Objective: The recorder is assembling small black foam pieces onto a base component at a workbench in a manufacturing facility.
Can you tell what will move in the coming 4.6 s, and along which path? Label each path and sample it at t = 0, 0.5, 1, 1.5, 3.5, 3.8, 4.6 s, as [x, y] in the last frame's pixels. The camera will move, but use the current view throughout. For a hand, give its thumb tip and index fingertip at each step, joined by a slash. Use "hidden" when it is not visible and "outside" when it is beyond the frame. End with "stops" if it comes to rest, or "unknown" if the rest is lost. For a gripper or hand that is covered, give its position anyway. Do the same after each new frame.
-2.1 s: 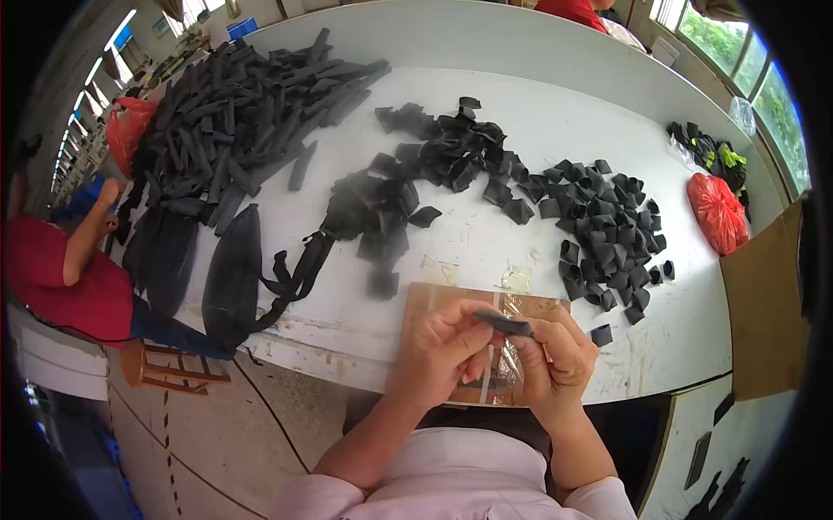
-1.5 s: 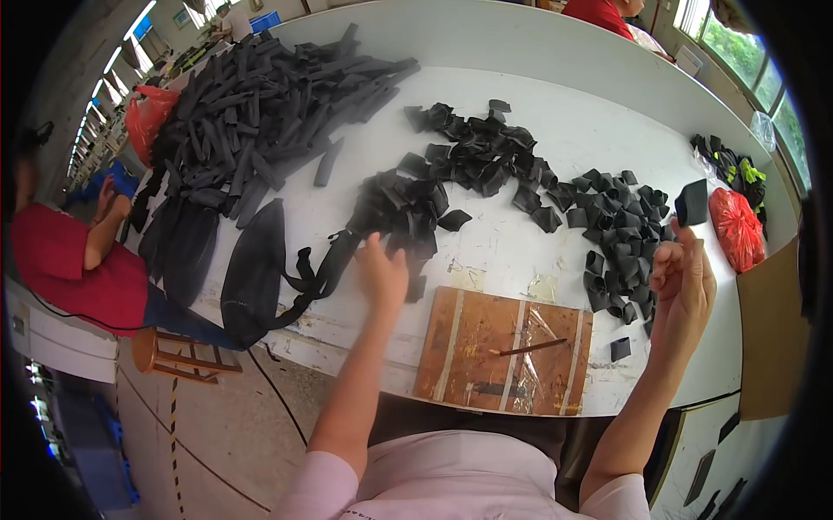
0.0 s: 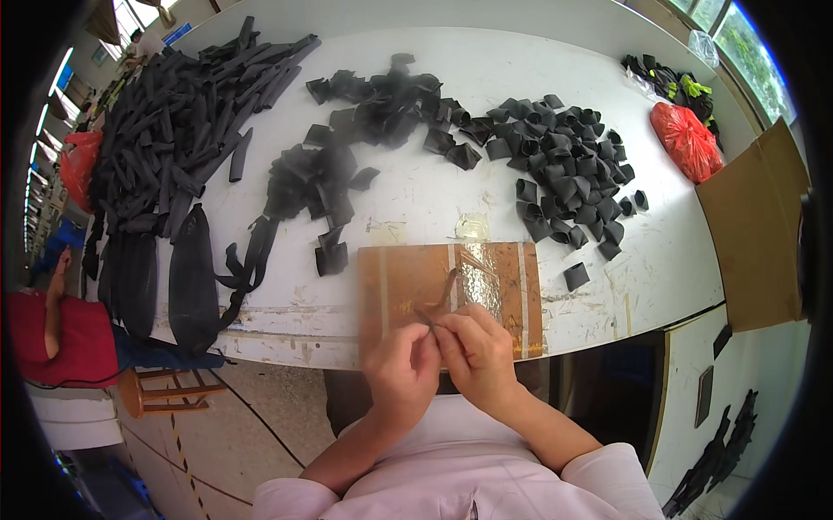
small black fabric sleeve: [427, 321] [443, 328] [435, 282] [442, 288] [461, 321] [461, 317] hidden
left hand: [424, 333]/[424, 330] [424, 330]/[419, 311] [399, 255]/[420, 245] [410, 278]/[416, 254] [445, 340]/[439, 339] [443, 335]/[437, 334] [321, 243]/[314, 242]
right hand: [439, 335]/[443, 325] [462, 325]/[455, 332] [455, 238]/[449, 274] [442, 309]/[460, 265] [463, 352]/[473, 333] [483, 330]/[479, 331] [439, 338]/[443, 339]

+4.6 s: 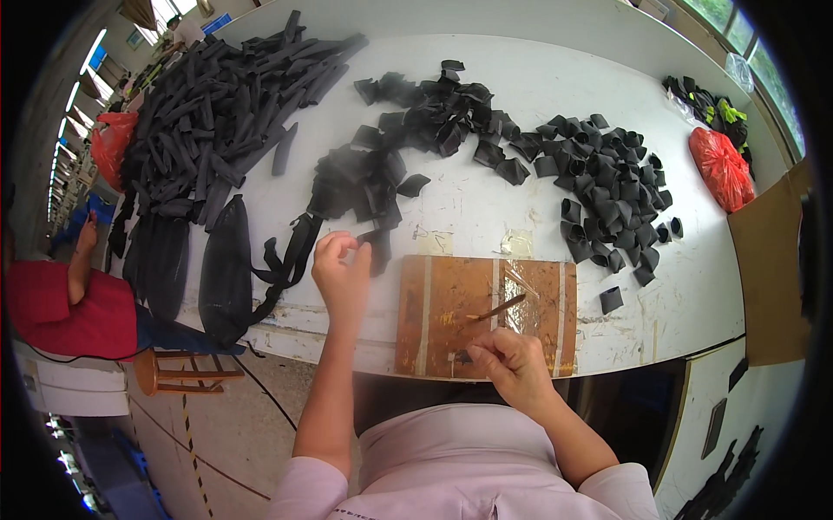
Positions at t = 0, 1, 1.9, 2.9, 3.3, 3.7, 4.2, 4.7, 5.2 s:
small black fabric sleeve: hidden [486, 358] [482, 346] [513, 312] [472, 301] [486, 293] [496, 300] [489, 293] [507, 324]
left hand: [363, 247]/[355, 245] [467, 361]/[470, 353] [467, 356]/[468, 336] [497, 303]/[498, 279] [421, 292]/[436, 281] [445, 295]/[453, 287] [487, 295]/[491, 278] [481, 298]/[488, 276] [494, 348]/[489, 343]
right hand: [476, 352]/[480, 352] [488, 348]/[482, 352] [488, 347]/[486, 341] [496, 334]/[521, 286] [510, 315]/[527, 285] [502, 316]/[515, 286] [507, 310]/[523, 304] [511, 306]/[516, 301] [530, 336]/[515, 361]

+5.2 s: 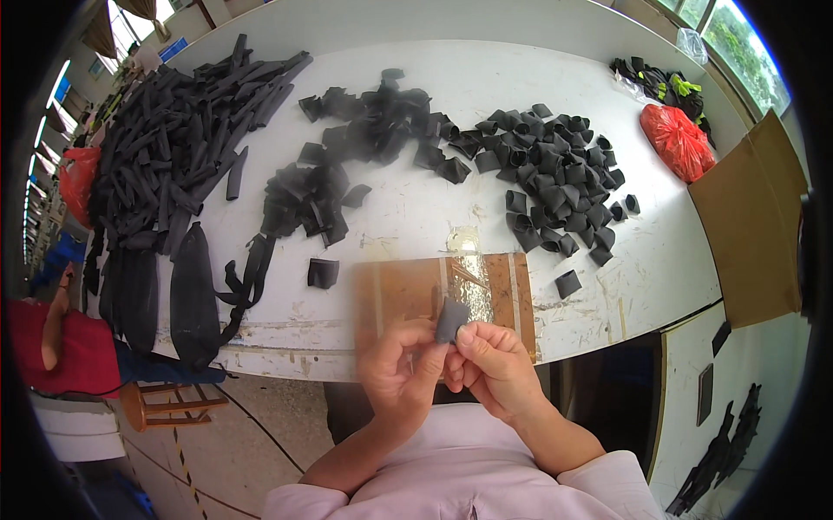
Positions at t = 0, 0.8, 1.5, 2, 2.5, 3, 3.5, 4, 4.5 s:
small black fabric sleeve: [450, 320] [492, 261] hidden hidden hidden hidden hidden hidden hidden
small black fabric sleeve: [323, 273] [323, 273] [414, 337] [421, 340] [425, 342] [414, 327] [438, 305] [429, 310] [408, 294]
left hand: [441, 344]/[435, 339] [359, 318]/[358, 309] [388, 332]/[381, 326] [413, 346]/[412, 345] [409, 350]/[408, 329] [387, 326]/[388, 293] [426, 297]/[434, 273] [421, 302]/[426, 281] [368, 295]/[376, 284]
right hand: [475, 329]/[463, 354] [520, 266]/[521, 264] [425, 347]/[428, 338] [430, 359]/[434, 337] [441, 337]/[439, 328] [436, 267]/[440, 305] [450, 300]/[459, 275] [446, 307]/[446, 283] [440, 301]/[442, 283]

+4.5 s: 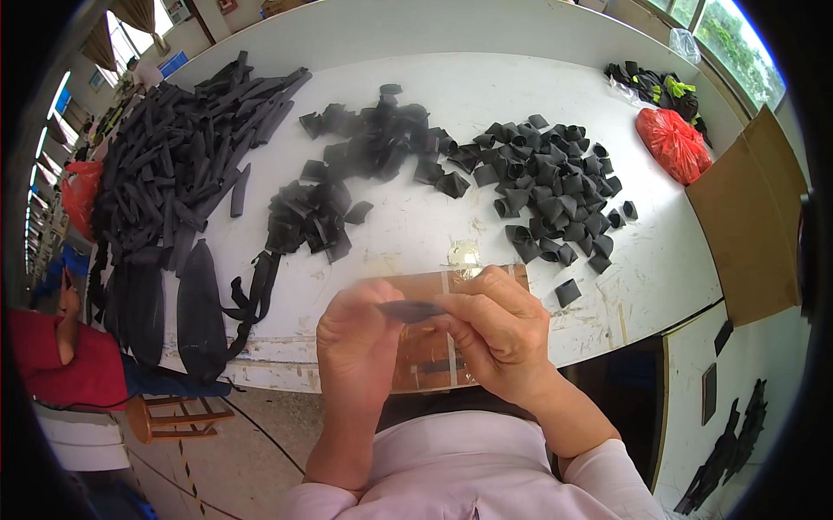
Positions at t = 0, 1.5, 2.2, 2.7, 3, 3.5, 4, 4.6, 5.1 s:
small black fabric sleeve: hidden [433, 351] [439, 357] [434, 361] [437, 355] [432, 316] [410, 312] [431, 313] [544, 222]
left hand: [372, 312]/[379, 301] [411, 356]/[416, 341] [435, 366]/[436, 360] [423, 375]/[420, 353] [411, 346]/[407, 332] [423, 308]/[407, 266] [367, 310]/[377, 307] [434, 311]/[435, 298] [382, 253]/[370, 240]
right hand: [441, 315]/[442, 299] [440, 363]/[443, 351] [444, 377]/[449, 360] [448, 356]/[447, 356] [455, 340]/[449, 361] [441, 303]/[445, 296] [449, 320]/[445, 299] [451, 322]/[456, 303] [564, 236]/[543, 240]

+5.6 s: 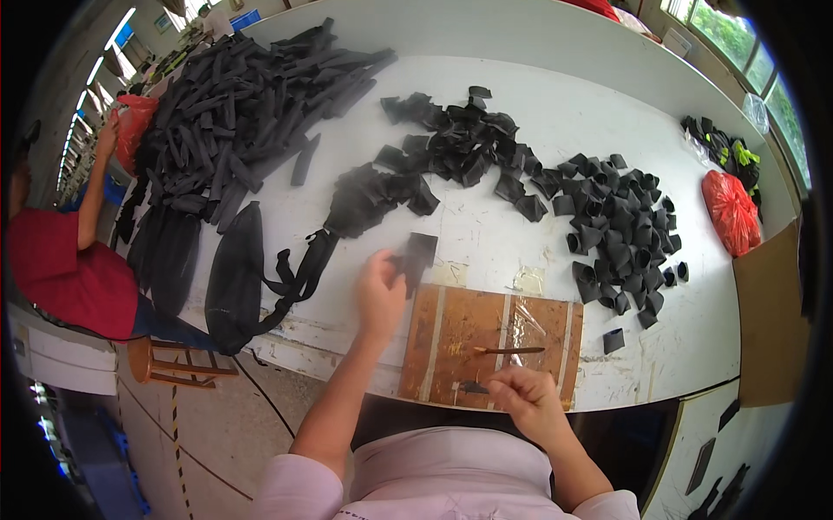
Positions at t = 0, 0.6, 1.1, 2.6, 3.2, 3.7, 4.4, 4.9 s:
small black fabric sleeve: [402, 269] [480, 369] [481, 370] [497, 380] [511, 350] [500, 346] [678, 231] hidden
small black fabric sleeve: [422, 248] [418, 252] [418, 252] [418, 252] [418, 252] [418, 252] [418, 252] [448, 328]
small black fabric sleeve: hidden [472, 385] [451, 394] stops
left hand: [398, 276]/[387, 254] [451, 363]/[451, 339] [460, 369]/[460, 368] [488, 382]/[490, 371] [485, 334]/[493, 310] [460, 341]/[466, 331] [402, 240]/[389, 231] [426, 308]/[428, 310]
right hand: [494, 386]/[488, 386] [486, 362]/[473, 361] [482, 362]/[475, 362] [509, 382]/[503, 383] [522, 325]/[513, 344] [503, 370]/[526, 341] [635, 289]/[609, 287] [462, 381]/[471, 367]

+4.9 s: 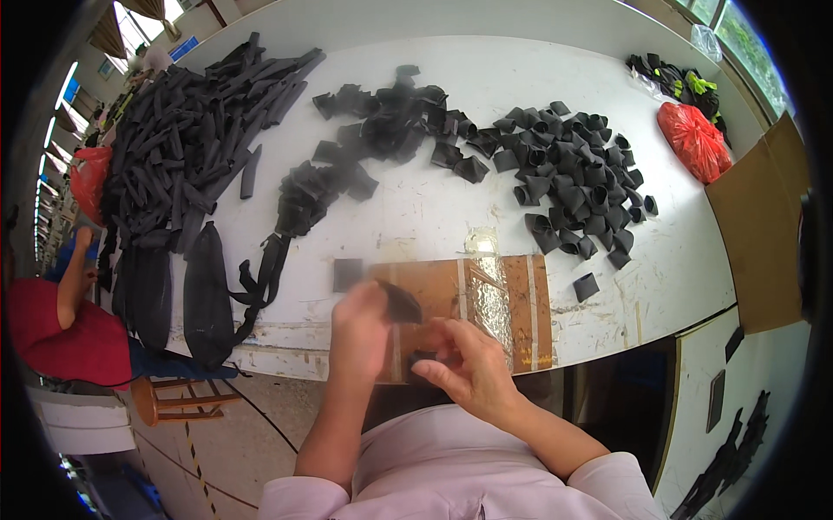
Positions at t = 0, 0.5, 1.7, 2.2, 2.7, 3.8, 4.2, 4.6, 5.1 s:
small black fabric sleeve: [400, 303] [443, 344] [448, 349] [435, 305] [460, 319] hidden hidden hidden hidden
small black fabric sleeve: [348, 274] [348, 274] [348, 274] [348, 274] [348, 274] [351, 271] [425, 345] [454, 347] [435, 338]
left hand: [377, 288]/[380, 289] [433, 356]/[425, 347] [438, 350]/[435, 339] [401, 289]/[409, 282] [436, 317]/[429, 295] [338, 265]/[328, 262] [410, 329]/[409, 323] [429, 360]/[432, 344] [440, 356]/[435, 354]
right hand: [422, 355]/[430, 339] [456, 358]/[458, 344] [462, 345]/[459, 349] [459, 263]/[456, 301] [441, 346]/[462, 292] [501, 306]/[483, 323] [422, 352]/[437, 337] [464, 338]/[450, 342] [446, 364]/[453, 348]

